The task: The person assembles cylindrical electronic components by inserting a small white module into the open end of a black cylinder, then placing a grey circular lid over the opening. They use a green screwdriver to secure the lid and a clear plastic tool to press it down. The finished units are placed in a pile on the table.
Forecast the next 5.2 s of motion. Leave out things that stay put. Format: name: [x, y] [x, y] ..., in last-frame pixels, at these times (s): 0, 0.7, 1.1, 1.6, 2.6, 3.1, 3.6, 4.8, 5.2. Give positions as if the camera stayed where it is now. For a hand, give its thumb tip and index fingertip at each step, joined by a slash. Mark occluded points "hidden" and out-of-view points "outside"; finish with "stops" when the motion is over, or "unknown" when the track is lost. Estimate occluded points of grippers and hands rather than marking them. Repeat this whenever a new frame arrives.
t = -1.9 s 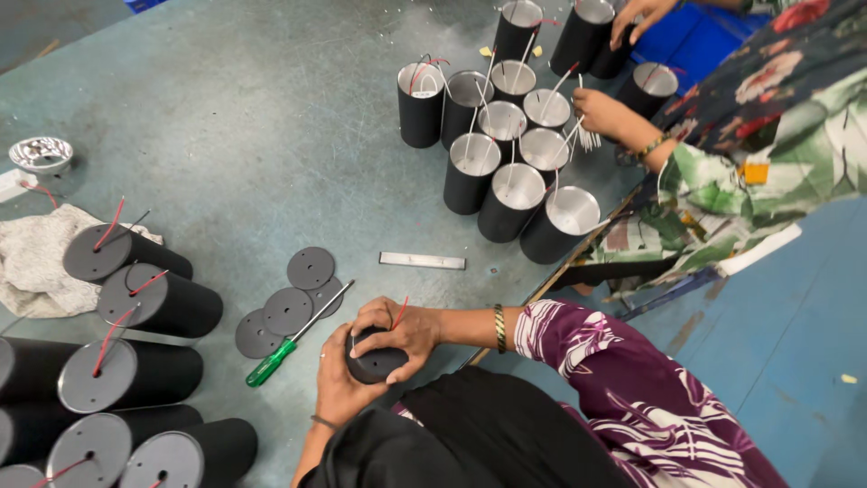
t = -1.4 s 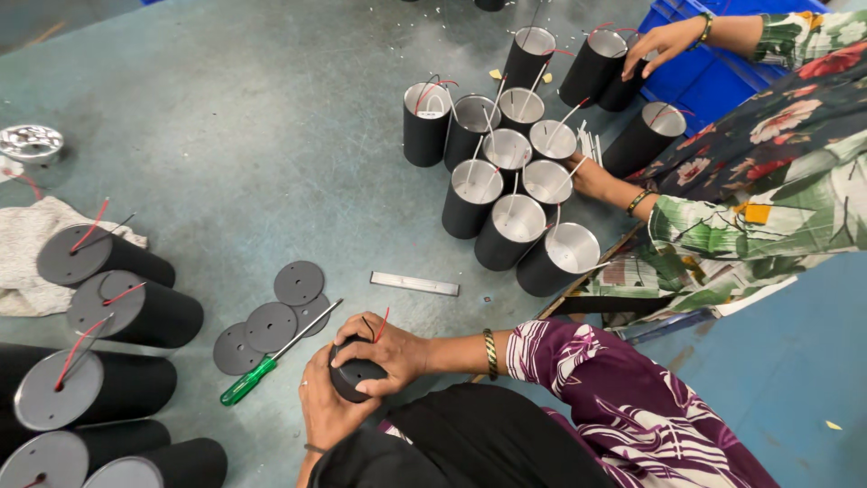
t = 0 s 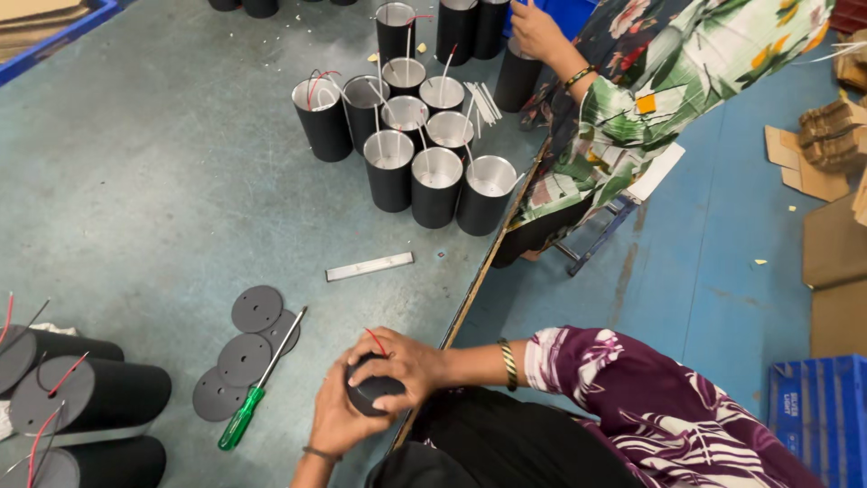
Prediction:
black cylinder with wires: [371, 389] [369, 417] [351, 391] [345, 396] [335, 381] [350, 380] [347, 392] [340, 402] [341, 404]
grey circular lid: [377, 384] [390, 396] [363, 388] [362, 376] [338, 371] [364, 356] [363, 369] [353, 391] [359, 394]
clear bar tool with two pins: [370, 266] [370, 266] [370, 266] [370, 266] [380, 250] [384, 303] [397, 318] [390, 357] [386, 369]
left hand: [387, 411]/[352, 348] [418, 418]/[364, 371] [374, 420]/[347, 351] [391, 389]/[337, 360] [365, 405]/[304, 358] [388, 397]/[329, 349] [385, 406]/[330, 357] [381, 414]/[324, 373] [374, 421]/[328, 373]
right hand: [377, 408]/[355, 377] [385, 373]/[378, 354] [392, 412]/[361, 401] [367, 382]/[355, 353] [362, 278]/[363, 258] [380, 341]/[360, 322] [372, 359]/[357, 325] [354, 363]/[361, 331] [364, 377]/[366, 369]

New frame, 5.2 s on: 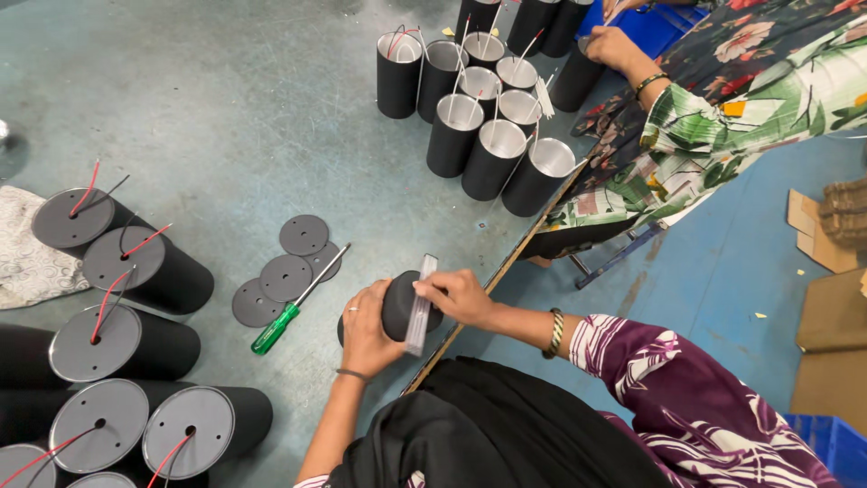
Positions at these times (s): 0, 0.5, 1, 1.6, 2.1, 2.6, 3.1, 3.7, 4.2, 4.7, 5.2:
black cylinder with wires: [389, 313] [393, 311] [409, 319] [318, 350] [309, 343] [276, 339] stops
grey circular lid: [413, 304] [415, 301] [445, 303] [319, 336] [302, 334] [265, 330] stops
clear bar tool with two pins: [421, 304] [421, 298] [451, 293] [444, 218] [417, 190] stops
black cylinder with wires: [398, 76] [398, 76] [398, 76] [398, 76] [398, 76] [409, 53] [428, 274] [427, 268] [428, 298] stops
grey circular lid: [303, 235] [303, 235] [303, 235] [303, 235] [303, 235] [303, 235] [303, 235] [331, 233] [373, 278] [410, 251] [404, 260]
left hand: [416, 335]/[387, 280] [418, 338]/[389, 280] [451, 332]/[414, 288] [365, 334]/[284, 346] [353, 311]/[296, 353] [386, 296]/[385, 301] [409, 249]/[400, 253] [405, 250]/[399, 247] [411, 264]/[411, 269] [422, 270]/[430, 275] [415, 281]/[425, 287]
right hand: [418, 291]/[419, 286] [427, 307]/[423, 280] [447, 295]/[447, 260] [441, 218]/[439, 203] [416, 76]/[414, 51] [420, 60]/[418, 63] [464, 263]/[448, 263] [352, 214]/[325, 190] [427, 201]/[384, 209] [446, 201]/[405, 201] [438, 222]/[395, 224]

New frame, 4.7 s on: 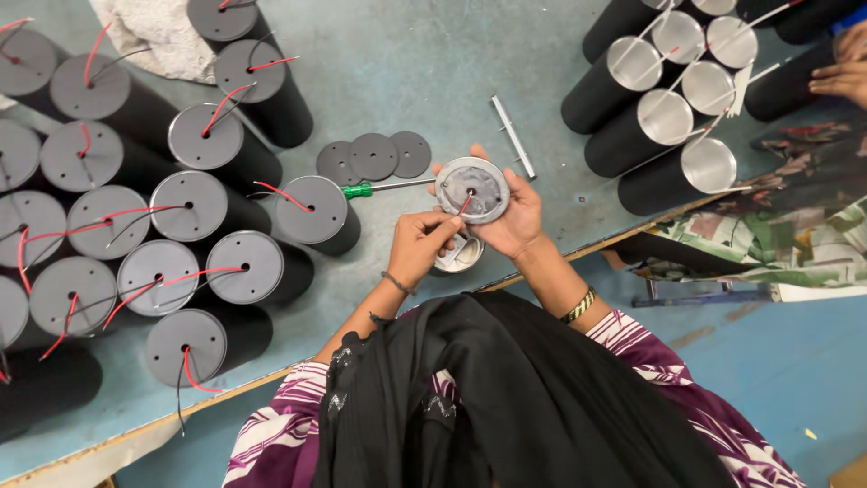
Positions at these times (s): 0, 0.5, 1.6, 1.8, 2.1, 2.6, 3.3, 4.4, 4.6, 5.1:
black cylinder with wires: [457, 251] [457, 251] [405, 265] [420, 240] [470, 211] [466, 211] [466, 215] [470, 208] [469, 202] [483, 196]
grey circular lid: [471, 190] [462, 196] [397, 239] [410, 217] [456, 186] [447, 198] [457, 208] [470, 202] [478, 203] [531, 190]
left hand: [457, 221]/[462, 229] [447, 227]/[454, 237] [423, 283]/[407, 230] [442, 266]/[433, 206] [466, 241]/[470, 172] [460, 241]/[472, 178] [470, 244]/[464, 184] [472, 234]/[491, 175] [478, 230]/[487, 170] [520, 219]/[499, 165]
right hand: [511, 167]/[471, 148] [492, 184]/[452, 165] [386, 253]/[370, 228] [415, 242]/[419, 203] [466, 209]/[480, 173] [459, 223]/[472, 187] [462, 217]/[478, 186] [468, 230]/[475, 189] [474, 220]/[482, 181] [508, 187]/[517, 161]

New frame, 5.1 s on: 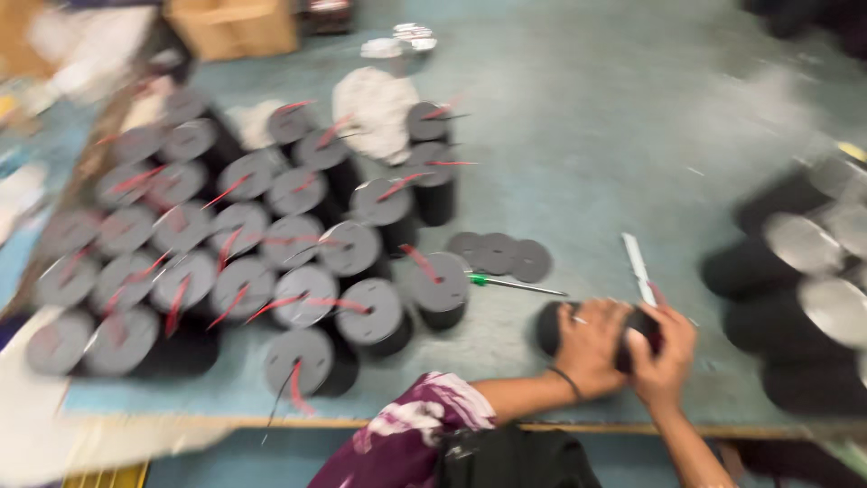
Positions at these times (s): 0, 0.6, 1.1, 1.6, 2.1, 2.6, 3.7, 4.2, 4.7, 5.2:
clear bar tool with two pins: [639, 270] [639, 270] [639, 270] [639, 270] [639, 270] [639, 270] [671, 256] [657, 270] [629, 284] [654, 320]
black cylinder with wires: [596, 333] [596, 319] [596, 346] [587, 320] [587, 327] [597, 313] [588, 299] [600, 300] [600, 297] [598, 315]
grey circular lid: [642, 342] [633, 332] [648, 374] [611, 330] [630, 341] [619, 316] [604, 294] [623, 296] [628, 288] [635, 316]
left hand: [634, 372]/[623, 307] [621, 363]/[647, 309] [636, 386]/[649, 344] [588, 363]/[638, 320] [624, 366]/[623, 308] [579, 348]/[629, 292] [594, 337]/[588, 264] [597, 336]/[617, 266] [601, 328]/[628, 260] [627, 359]/[626, 286]
right hand: [629, 333]/[645, 309] [620, 337]/[632, 310] [659, 347]/[663, 347] [601, 372]/[575, 349] [635, 331]/[630, 302] [610, 367]/[590, 344] [675, 261]/[668, 249] [660, 289]/[655, 268] [644, 300]/[633, 275] [659, 299]/[682, 273]

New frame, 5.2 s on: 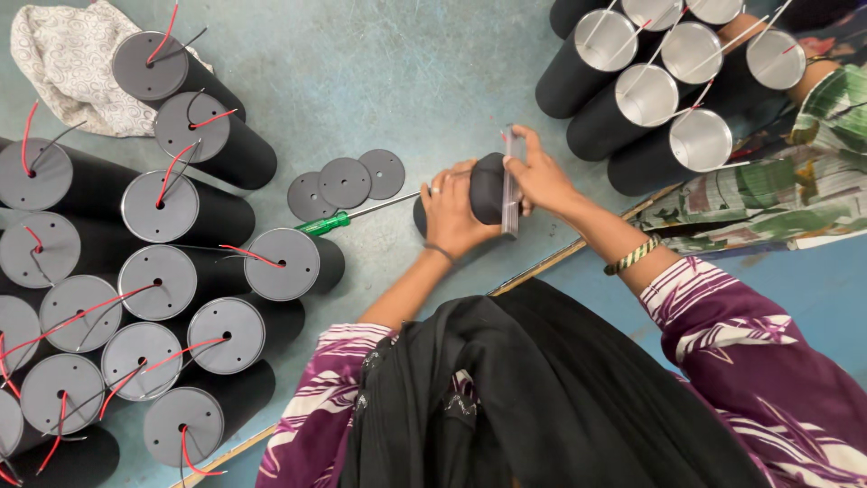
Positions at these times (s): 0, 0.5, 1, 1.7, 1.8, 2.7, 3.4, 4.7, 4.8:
clear bar tool with two pins: [511, 180] [491, 200] [585, 137] [505, 159] [500, 162] [503, 174] [495, 189] stops
black cylinder with wires: [463, 201] [471, 207] [458, 183] [273, 64] [273, 68] [277, 96] stops
grey circular lid: [493, 187] [484, 200] [464, 174] [264, 44] [264, 49] [258, 75] stops
left hand: [502, 227]/[475, 163] [487, 239]/[463, 172] [485, 207]/[429, 145] [320, 17]/outside [324, 18]/[237, 12] outside outside [438, 281]/[425, 249] [442, 279]/[426, 248]
right hand: [508, 160]/[519, 121] [502, 212]/[505, 184] [569, 169]/[563, 165] [520, 156]/[522, 134] [519, 157]/[520, 136] [510, 206]/[508, 176] [506, 291]/[506, 267] [589, 218]/[590, 197] [576, 215]/[578, 188]

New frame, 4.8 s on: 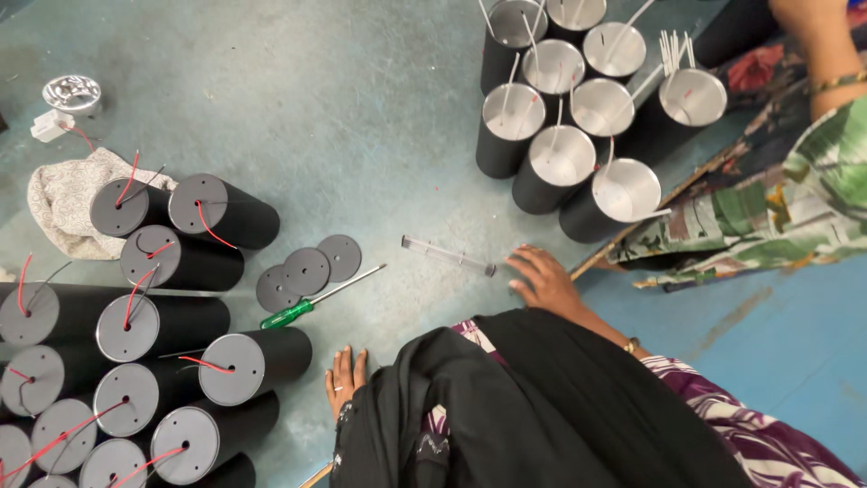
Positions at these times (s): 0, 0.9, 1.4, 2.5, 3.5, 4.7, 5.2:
left hand: [382, 365]/[363, 336] [378, 358]/[362, 331] [369, 356]/[359, 329] [425, 240]/[393, 212] [533, 129]/[516, 107] unknown
right hand: [509, 283]/[506, 256] [489, 277]/[488, 244] [490, 274]/[490, 241] [534, 225]/[539, 210] [543, 224]/[543, 221] stops

